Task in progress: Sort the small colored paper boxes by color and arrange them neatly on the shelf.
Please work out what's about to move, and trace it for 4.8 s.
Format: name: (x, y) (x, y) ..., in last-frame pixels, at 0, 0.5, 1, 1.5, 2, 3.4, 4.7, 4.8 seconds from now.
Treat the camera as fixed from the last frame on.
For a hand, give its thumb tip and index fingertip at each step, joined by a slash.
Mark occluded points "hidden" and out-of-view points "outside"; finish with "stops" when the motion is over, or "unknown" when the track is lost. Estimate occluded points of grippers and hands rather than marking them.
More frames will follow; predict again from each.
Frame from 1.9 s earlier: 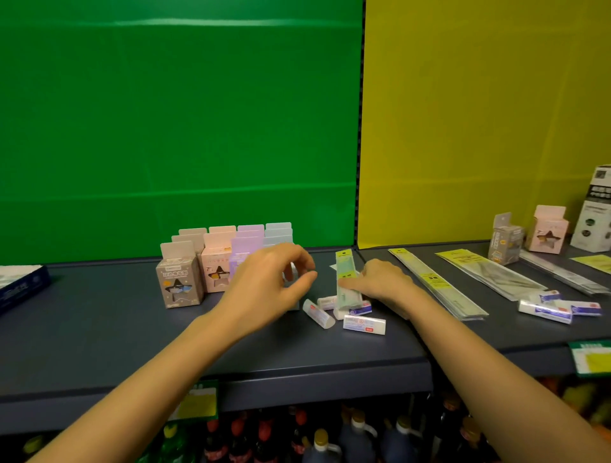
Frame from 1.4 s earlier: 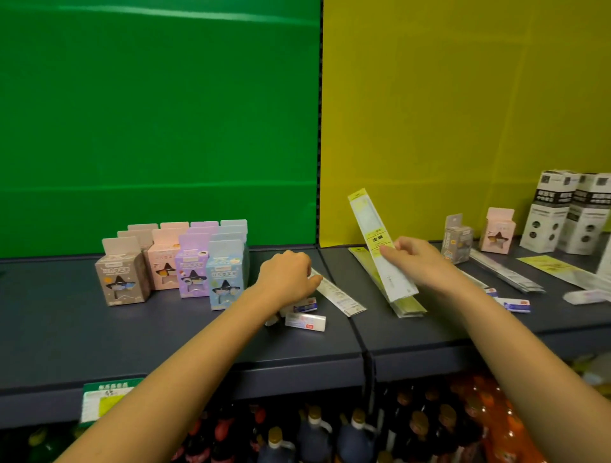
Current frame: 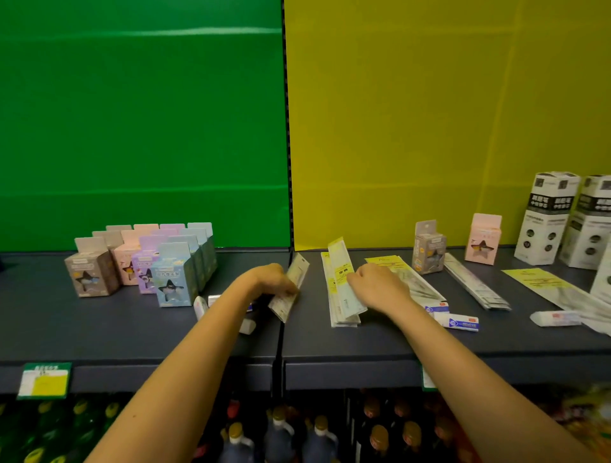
ruler in white sleeve with blue print: (290, 286) (298, 260) (424, 244) (478, 272) (471, 280) stops
brown star-window paper box: (429, 250) (429, 250) (429, 250) (429, 250) (428, 251) (291, 211) (73, 288) (79, 287)
pink star-window paper box: (483, 242) (483, 242) (483, 242) (483, 242) (485, 242) (413, 204) (119, 246) (114, 250)
left hand: (298, 291)/(286, 290) (295, 259)/(301, 264) (423, 243)/(422, 258) (487, 272)/(479, 283) (459, 231)/(427, 215) (319, 219)/(309, 189) (29, 287)/(36, 267) (34, 288)/(33, 269)
right hand: (351, 271)/(361, 287) (343, 277)/(357, 281) (472, 256)/(464, 264) (547, 258)/(536, 264) (507, 240)/(515, 212) (424, 206)/(433, 181) (94, 237)/(100, 208) (88, 241)/(97, 214)

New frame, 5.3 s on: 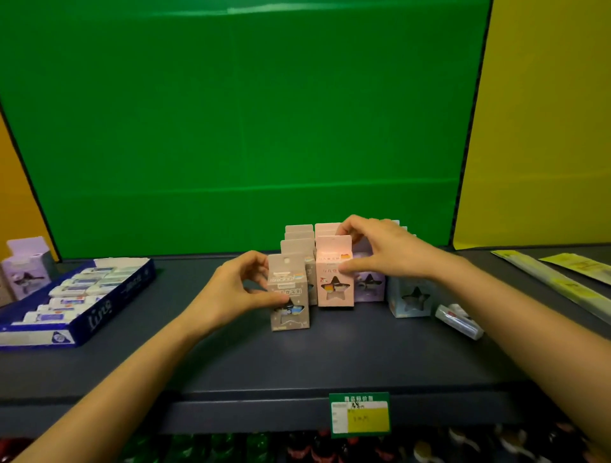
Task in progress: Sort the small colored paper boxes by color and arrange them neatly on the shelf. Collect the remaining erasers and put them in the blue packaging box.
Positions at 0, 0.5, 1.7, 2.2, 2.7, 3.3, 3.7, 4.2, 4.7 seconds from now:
brown star-window paper box: (289, 296) (295, 293) (292, 271) (295, 288) stops
white eraser in blue-printed sleeve: (458, 323) (458, 323) (458, 323) (458, 323) (457, 330) (487, 308) (480, 306) (423, 283) (68, 399)
white eraser in blue-printed sleeve: (469, 308) (469, 308) (469, 308) (469, 308) (469, 308) (476, 284) (475, 294) (407, 274) (33, 409)
white eraser in blue-printed sleeve: (522, 337) (522, 337) (522, 337) (519, 338) (513, 334) (549, 305) (598, 301) (556, 288) (294, 339)
white eraser in blue-printed sleeve: (492, 319) (492, 319) (492, 319) (492, 319) (498, 320) (527, 299) (567, 293) (509, 280) (259, 337)
left hand: (289, 300)/(278, 273) (294, 295)/(283, 265) (332, 302)/(328, 296) (460, 337)/(465, 311) (475, 330)/(462, 313) (490, 297)/(480, 284) (474, 304)/(472, 294) (449, 293)/(436, 288) (85, 414)/(72, 434)
right hand: (337, 269)/(335, 239) (330, 265)/(331, 236) (468, 253)/(454, 247) (520, 342)/(496, 307) (523, 349)/(526, 327) (552, 313)/(551, 305) (589, 304)/(591, 308) (532, 293)/(539, 300) (259, 359)/(253, 352)

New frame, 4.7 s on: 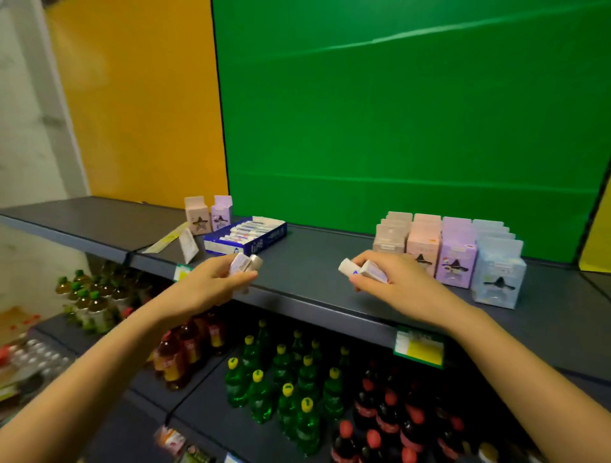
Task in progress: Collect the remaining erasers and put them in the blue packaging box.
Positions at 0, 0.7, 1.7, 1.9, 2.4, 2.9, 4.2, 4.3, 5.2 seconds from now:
white eraser in blue-printed sleeve: (251, 265) (177, 236) (231, 220) (234, 222) (233, 228) (233, 233) (220, 227) (222, 229) (226, 234)
white eraser in blue-printed sleeve: (239, 263) (170, 232) (231, 218) (232, 222) hidden hidden hidden hidden (231, 229)
white eraser in blue-printed sleeve: (373, 272) (248, 227) (251, 224) (251, 226) (251, 227) (252, 228) (238, 235) stops
white eraser in blue-printed sleeve: (350, 269) (243, 232) hidden hidden hidden hidden hidden hidden (243, 232)
left hand: (260, 271)/(252, 280) (178, 234)/(179, 246) (227, 221)/(232, 222) (231, 224)/(233, 223) (230, 227)/(239, 225) (232, 230)/(237, 229) (213, 224)/(234, 223) (217, 228)/(234, 226) (223, 232)/(232, 230)
right hand: (349, 274)/(345, 272) (238, 233)/(252, 236) (246, 233)/(256, 232) (246, 233)/(256, 234) (244, 233)/(254, 234) (246, 233)/(256, 234) (239, 235)/(241, 233) stops

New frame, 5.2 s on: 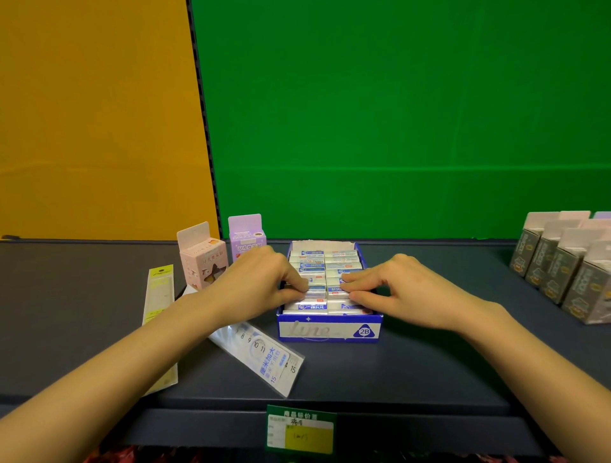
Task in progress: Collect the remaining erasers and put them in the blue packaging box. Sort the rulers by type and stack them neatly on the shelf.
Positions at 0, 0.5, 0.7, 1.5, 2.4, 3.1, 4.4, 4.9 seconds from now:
ruler in yellow-labelled sleeve: (159, 320) (159, 320) (159, 320) (156, 325) (84, 302) (521, 357) outside outside
ruler in white sleeve with blue print: (250, 348) (250, 348) (250, 348) (230, 314) (280, 283) outside outside outside
left hand: (308, 292)/(314, 283) (314, 299)/(308, 297) (297, 279)/(302, 276) (181, 318)/(146, 308) (103, 288)/(91, 323) (490, 334)/(502, 357) outside outside
right hand: (347, 296)/(336, 286) (348, 297)/(339, 293) (341, 287)/(348, 292) (216, 300)/(238, 303) (276, 261)/(290, 279) outside outside outside

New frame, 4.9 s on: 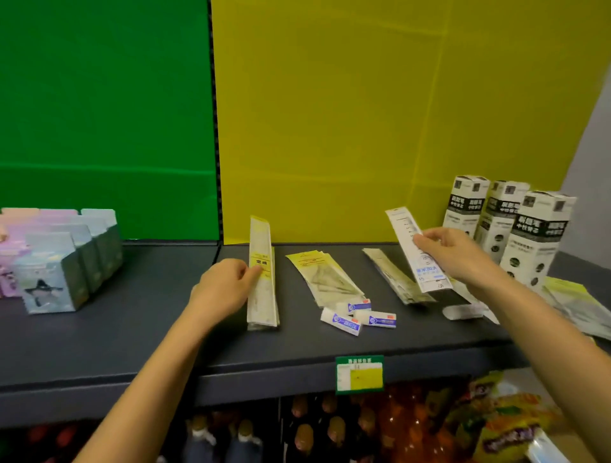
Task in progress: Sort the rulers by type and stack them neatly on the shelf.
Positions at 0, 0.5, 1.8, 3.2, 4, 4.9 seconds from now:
ruler in yellow-labelled sleeve: (261, 271) (264, 285) (265, 286) (272, 279) stops
ruler in white sleeve with blue print: (418, 249) (406, 267) (401, 275) (401, 275) (411, 274) (452, 270)
left hand: (262, 260)/(247, 287) (261, 271)/(249, 297) (259, 268)/(264, 273) (363, 260)/(373, 256) (400, 253)/(393, 260) (393, 335)/(368, 322)
right hand: (412, 236)/(408, 235) (396, 253)/(396, 255) (283, 264)/(278, 268) (408, 258)/(400, 252) (409, 246)/(393, 258) (455, 300)/(446, 297)

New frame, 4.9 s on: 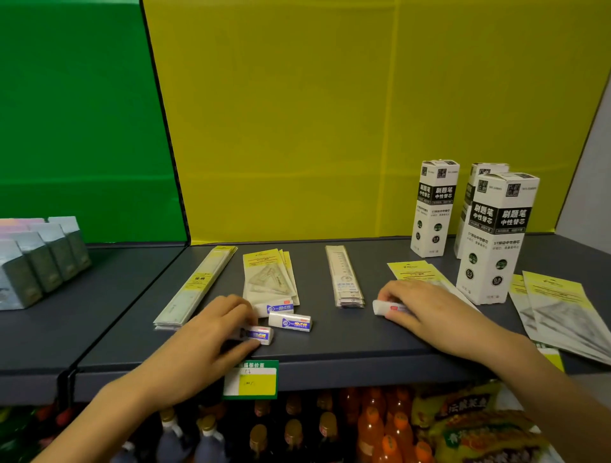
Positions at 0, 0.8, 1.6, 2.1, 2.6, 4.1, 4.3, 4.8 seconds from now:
white eraser in blue-printed sleeve: (252, 334) (263, 303) (198, 312) hidden hidden outside outside outside
white eraser in blue-printed sleeve: (275, 308) (281, 307) (212, 302) outside outside outside outside outside
white eraser in blue-printed sleeve: (290, 322) (305, 316) (296, 287) (20, 358) outside outside outside outside
white eraser in blue-printed sleeve: (392, 308) (319, 314) (322, 290) (20, 368) outside outside outside outside
left hand: (265, 342)/(268, 325) (287, 309)/(273, 294) (223, 318)/(208, 327) outside unknown
right hand: (377, 303)/(373, 299) (304, 315)/(307, 307) (293, 295)/(288, 288) outside outside outside outside outside

